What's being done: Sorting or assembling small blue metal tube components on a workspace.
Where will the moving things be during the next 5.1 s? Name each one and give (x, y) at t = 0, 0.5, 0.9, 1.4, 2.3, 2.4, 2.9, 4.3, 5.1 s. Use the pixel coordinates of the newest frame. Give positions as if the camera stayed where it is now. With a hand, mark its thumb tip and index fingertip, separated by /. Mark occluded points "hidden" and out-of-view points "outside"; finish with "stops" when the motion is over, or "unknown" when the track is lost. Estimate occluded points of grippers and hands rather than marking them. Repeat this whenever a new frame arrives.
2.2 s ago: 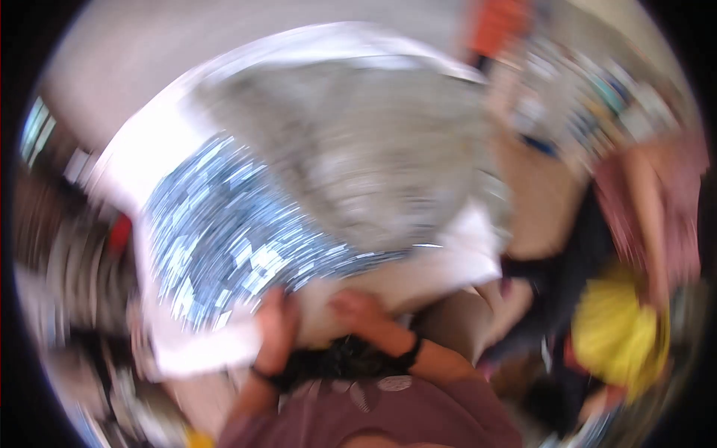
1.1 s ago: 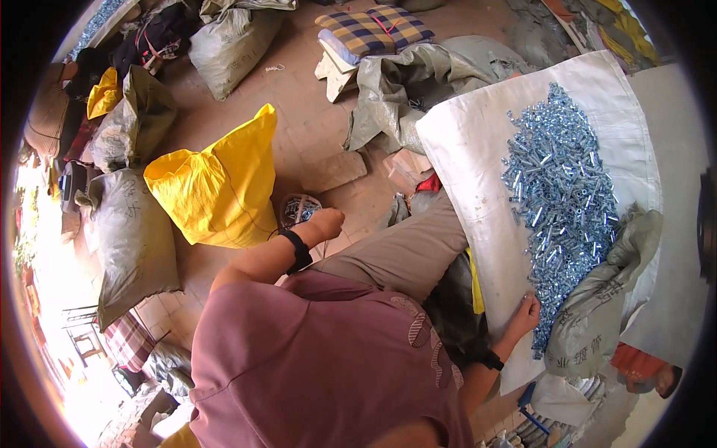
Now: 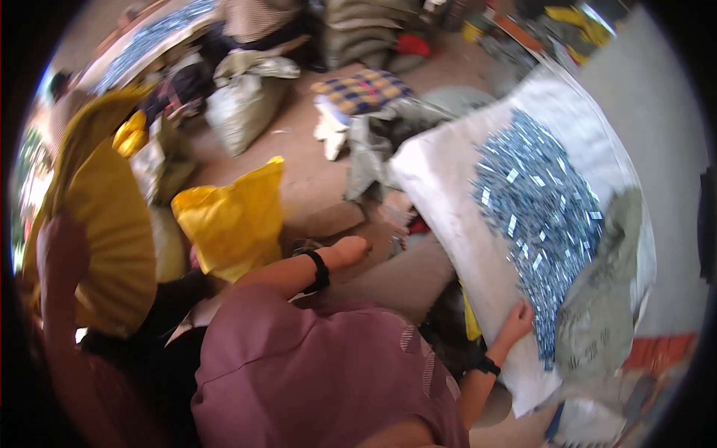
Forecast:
yellow woven sack: (470, 320) hidden hidden hidden hidden hidden (435, 343) outside outside
open gray-green woven sack: (450, 327) (450, 327) (450, 327) (450, 327) (450, 327) (450, 327) (450, 327) (485, 341) (445, 360)
left hand: (362, 257)/(365, 255) (483, 262)/(491, 261) (488, 273)/(495, 272) (493, 271)/(501, 270) (502, 221)/(509, 216) (493, 222)/(499, 217) (487, 268)/(496, 265) unknown
right hand: (522, 303)/(523, 302) (507, 320)/(508, 319) (507, 328)/(507, 328) (508, 320)/(509, 320) (505, 329)/(506, 331) (507, 333)/(506, 334) (514, 320)/(514, 323) (492, 396)/(492, 391) (486, 387)/(488, 382)

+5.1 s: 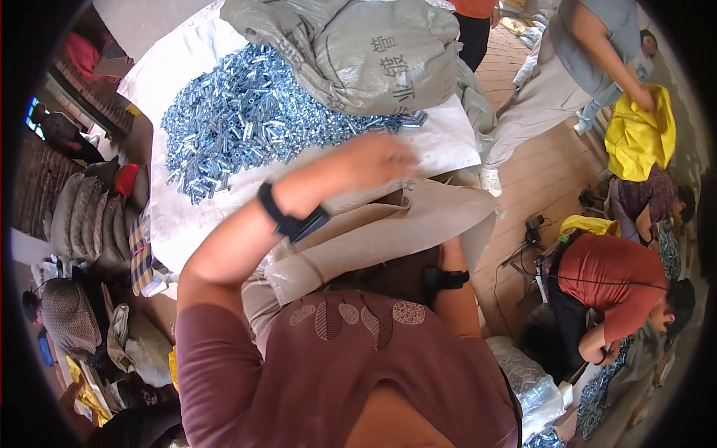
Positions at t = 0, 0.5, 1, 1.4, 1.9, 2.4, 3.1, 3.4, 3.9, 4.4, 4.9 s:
open gray-green woven sack: (375, 241) (371, 252) (335, 253) (320, 257) (320, 253) (317, 265) (318, 254) stops
blue metal tube: hidden hidden hidden hidden hidden hidden (288, 160) (294, 176) (300, 183) (297, 190) hidden
left hand: (418, 176)/(417, 166) (317, 264)/(323, 254) unknown
right hand: (425, 196)/(422, 192) (442, 247)/(444, 245) (383, 236)/(382, 228) (344, 172)/(352, 158) (359, 194)/(366, 178) (338, 245)/(340, 242) (318, 161)/(318, 161) (309, 163)/(307, 166) (306, 174)/(309, 177) (304, 186)/(305, 183) (307, 169)/(309, 162)

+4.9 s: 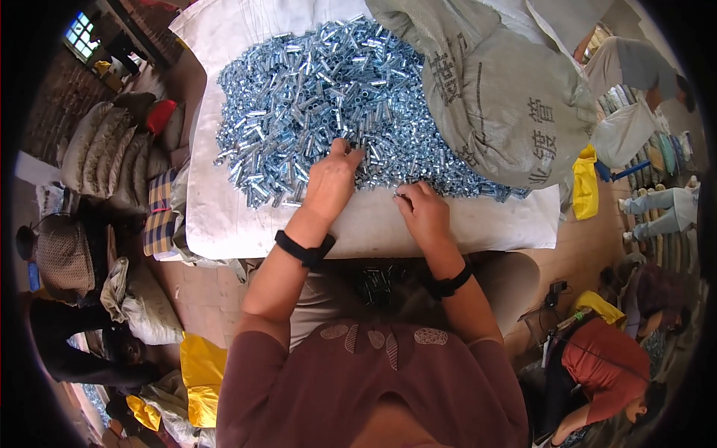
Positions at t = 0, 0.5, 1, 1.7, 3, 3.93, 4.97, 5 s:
blue metal tube: hidden (365, 182) (396, 221) (381, 222) hidden hidden hidden hidden
blue metal tube: hidden hidden hidden hidden (395, 214) (389, 230) hidden hidden
left hand: (346, 165)/(358, 156) (367, 190)/(365, 179) (389, 227)/(393, 223) (378, 223)/(382, 223) (387, 223)/(389, 212) (384, 234)/(388, 231) (359, 177)/(354, 173) (359, 180)/(354, 174)
right hand: (398, 200)/(403, 193) (408, 193)/(406, 190) (407, 212)/(404, 217) (388, 222)/(391, 217) (411, 203)/(404, 203) (400, 223)/(404, 226) (386, 189)/(396, 183) (386, 189)/(395, 183)

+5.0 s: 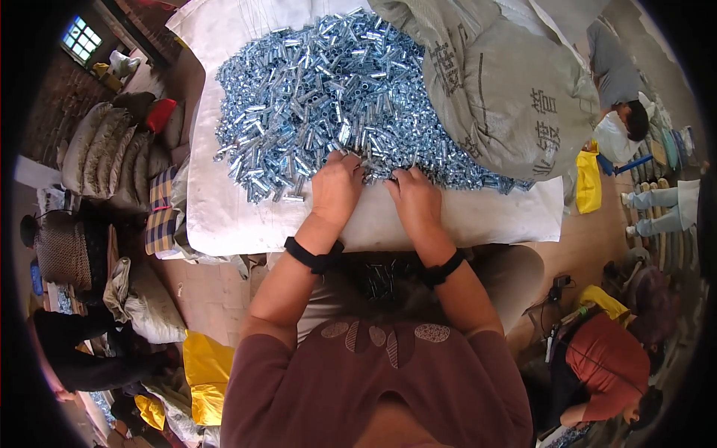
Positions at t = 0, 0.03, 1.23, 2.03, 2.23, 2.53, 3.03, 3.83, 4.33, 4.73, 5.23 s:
blue metal tube: hidden hidden (366, 208) (376, 214) (385, 222) (385, 227) (380, 226) hidden hidden hidden hidden
blue metal tube: hidden hidden hidden hidden hidden hidden hidden (349, 195) (387, 223) (382, 228) hidden
left hand: (361, 171)/(356, 167) (360, 174)/(356, 169) (369, 216)/(370, 200) (379, 223)/(379, 215) (385, 233)/(386, 225) (384, 233)/(387, 222) (381, 232)/(386, 225) (348, 203)/(348, 191) (384, 230)/(384, 225) (384, 233)/(383, 230) (370, 178)/(374, 169)
right hand: (388, 183)/(398, 177) (388, 183)/(397, 177) (393, 214)/(387, 207) (396, 218)/(390, 220) (404, 211)/(397, 213) (395, 215)/(395, 219) (387, 224)/(390, 221) (394, 193)/(397, 190) (397, 215)/(396, 220) (389, 224)/(394, 226) (392, 184)/(399, 181)

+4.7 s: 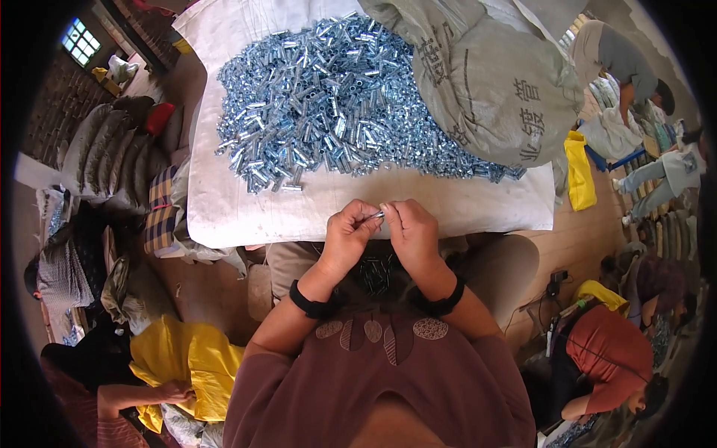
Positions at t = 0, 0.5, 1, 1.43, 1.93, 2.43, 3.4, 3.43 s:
blue metal tube: hidden hidden (380, 182) (389, 196) (383, 201) (380, 220) hidden hidden
left hand: (379, 220)/(378, 217) (365, 170)/(368, 161) (373, 184)/(374, 177) (377, 200)/(381, 195) (375, 204)/(380, 200) (375, 213)/(376, 210) (359, 194)/(358, 190) (361, 198)/(360, 193)
right hand: (384, 210)/(389, 212) (386, 175)/(392, 172) (400, 180)/(399, 178) (401, 188)/(397, 193) (392, 195)/(398, 201) (387, 188)/(392, 190) (389, 181)/(388, 175) (389, 184)/(387, 178)

